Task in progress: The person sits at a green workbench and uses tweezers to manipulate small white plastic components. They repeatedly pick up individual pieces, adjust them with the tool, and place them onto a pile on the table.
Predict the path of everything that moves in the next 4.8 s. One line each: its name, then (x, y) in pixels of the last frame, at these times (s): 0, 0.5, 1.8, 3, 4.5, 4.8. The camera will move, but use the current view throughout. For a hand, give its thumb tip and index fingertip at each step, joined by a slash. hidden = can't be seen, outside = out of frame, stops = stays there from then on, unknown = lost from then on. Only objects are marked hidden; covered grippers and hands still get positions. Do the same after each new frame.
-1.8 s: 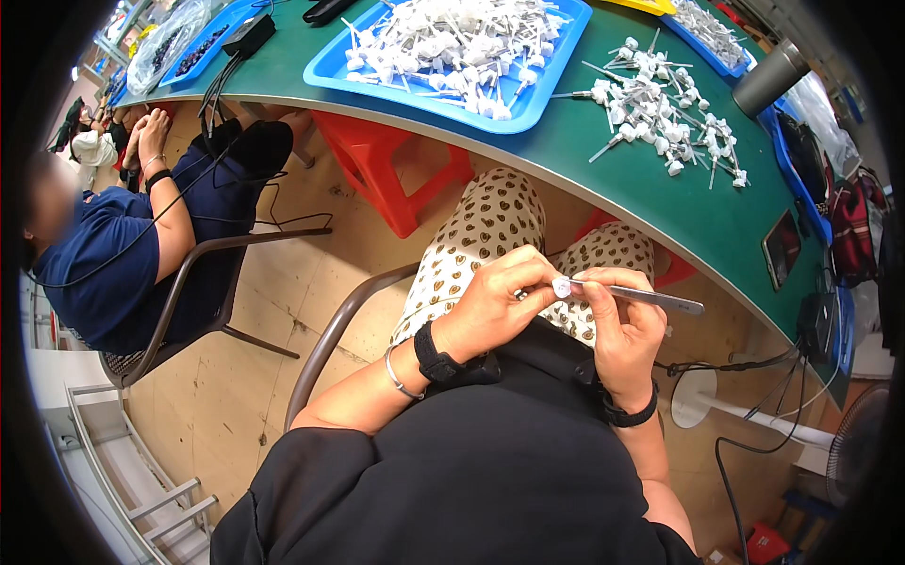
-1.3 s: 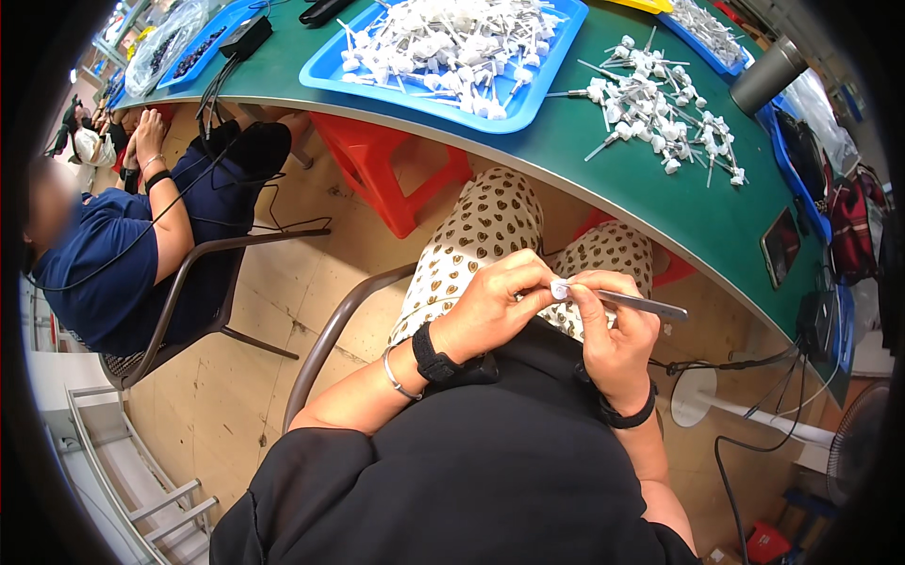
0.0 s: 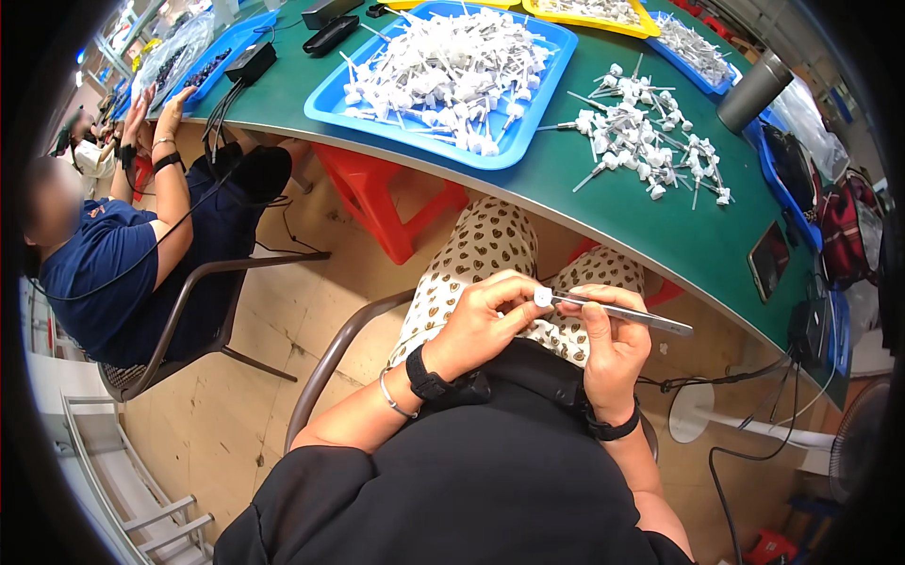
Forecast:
metal tweezers: (624, 314) (632, 304) (695, 303) (637, 321) (631, 319) (629, 324)
white plastic part with stem: (609, 160) (609, 160) (602, 200) (557, 301) (554, 308) (556, 311)
left hand: (542, 305)/(546, 297) (545, 306)/(551, 281) (598, 216)/(593, 201) (561, 306)/(562, 297) (557, 311)/(557, 302) (558, 313)/(559, 305)
right hand: (588, 306)/(590, 291) (606, 297)/(604, 282) (682, 295)/(671, 277) (594, 311)/(599, 298) (584, 307)/(588, 299) (577, 312)/(581, 305)

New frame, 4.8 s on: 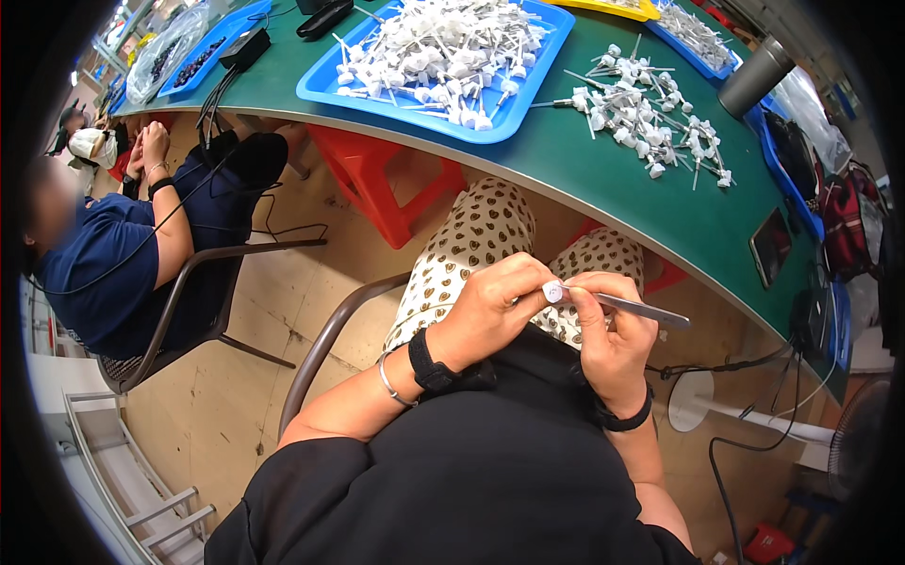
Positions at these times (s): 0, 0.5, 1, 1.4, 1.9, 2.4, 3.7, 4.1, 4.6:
right hand: (574, 291)/(578, 284) (582, 290)/(584, 279) (578, 289)/(583, 279) (581, 286)/(584, 277) (586, 288)/(587, 280) (570, 295)/(573, 287) (569, 291)/(572, 283) (562, 292)/(567, 287) (594, 282)/(596, 272)

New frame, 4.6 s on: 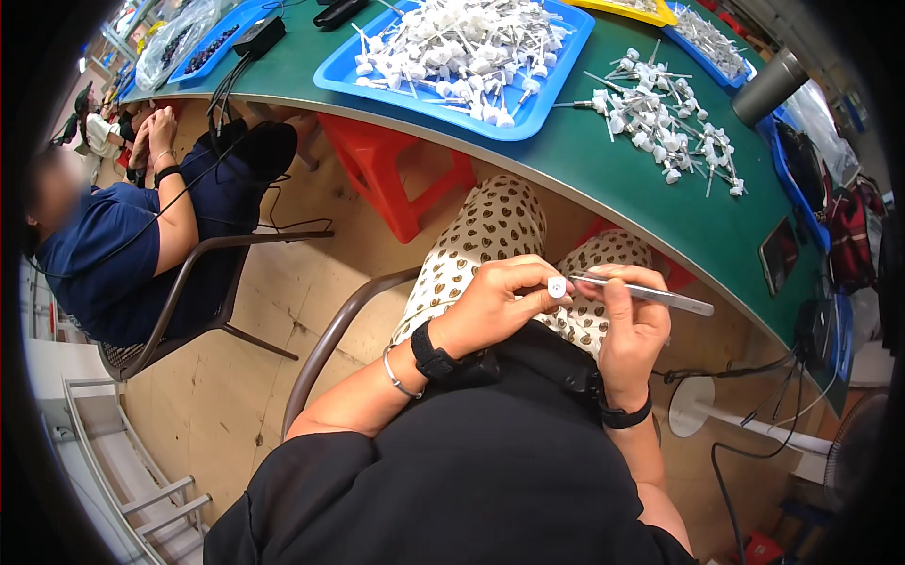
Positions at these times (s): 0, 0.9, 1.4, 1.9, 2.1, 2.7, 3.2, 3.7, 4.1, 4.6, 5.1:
metal tweezers: (641, 292) (579, 287) (558, 306) (592, 296) (588, 293) (598, 279) (644, 282) (705, 283) (716, 285) (714, 284) (661, 296)
white plastic part with stem: (600, 103) (600, 103) (600, 103) (600, 103) (600, 103) (600, 103) (600, 103) (600, 103) (601, 96) (604, 86) (571, 273)
left hand: (558, 294)/(565, 288) (552, 266)/(565, 274) (548, 276)/(556, 288) (562, 300)/(568, 285) (560, 298)/(565, 285) (555, 294)/(554, 280) (557, 292)/(562, 273) (468, 30)/outside (580, 117)/(578, 118) (606, 108)/(595, 113) (561, 285)/(569, 273)
right hand: (609, 284)/(610, 275) (555, 291)/(552, 285) (554, 294)/(553, 285) (558, 291)/(554, 276) (557, 291)/(551, 274) (573, 283)/(559, 261) (640, 278)/(611, 248) (726, 283)/(693, 243) (737, 285)/(705, 253) (711, 291)/(708, 257) (629, 298)/(630, 266)

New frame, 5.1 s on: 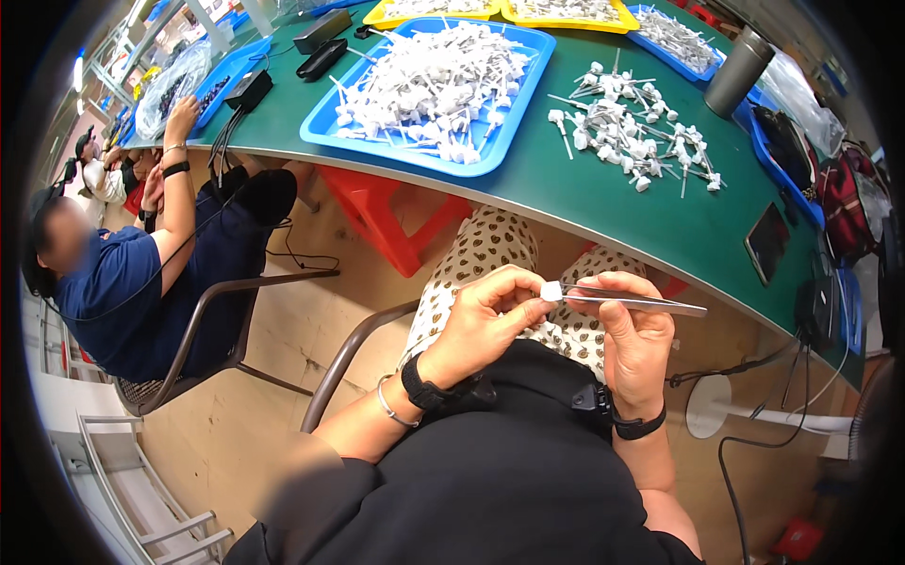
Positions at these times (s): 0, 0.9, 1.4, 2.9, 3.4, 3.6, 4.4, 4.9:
metal tweezers: (636, 302) (626, 308) (621, 319) (624, 306) (624, 305) (625, 306) stops
white plastic part with stem: (552, 291) (543, 299) (544, 298) (547, 307) stops
right hand: (604, 308)/(603, 277) (588, 307)/(589, 290) (573, 309)/(575, 296) (583, 301)/(578, 294) (582, 300)/(578, 293) (580, 302)/(577, 296) (576, 305)/(574, 295) (574, 306)/(573, 295)

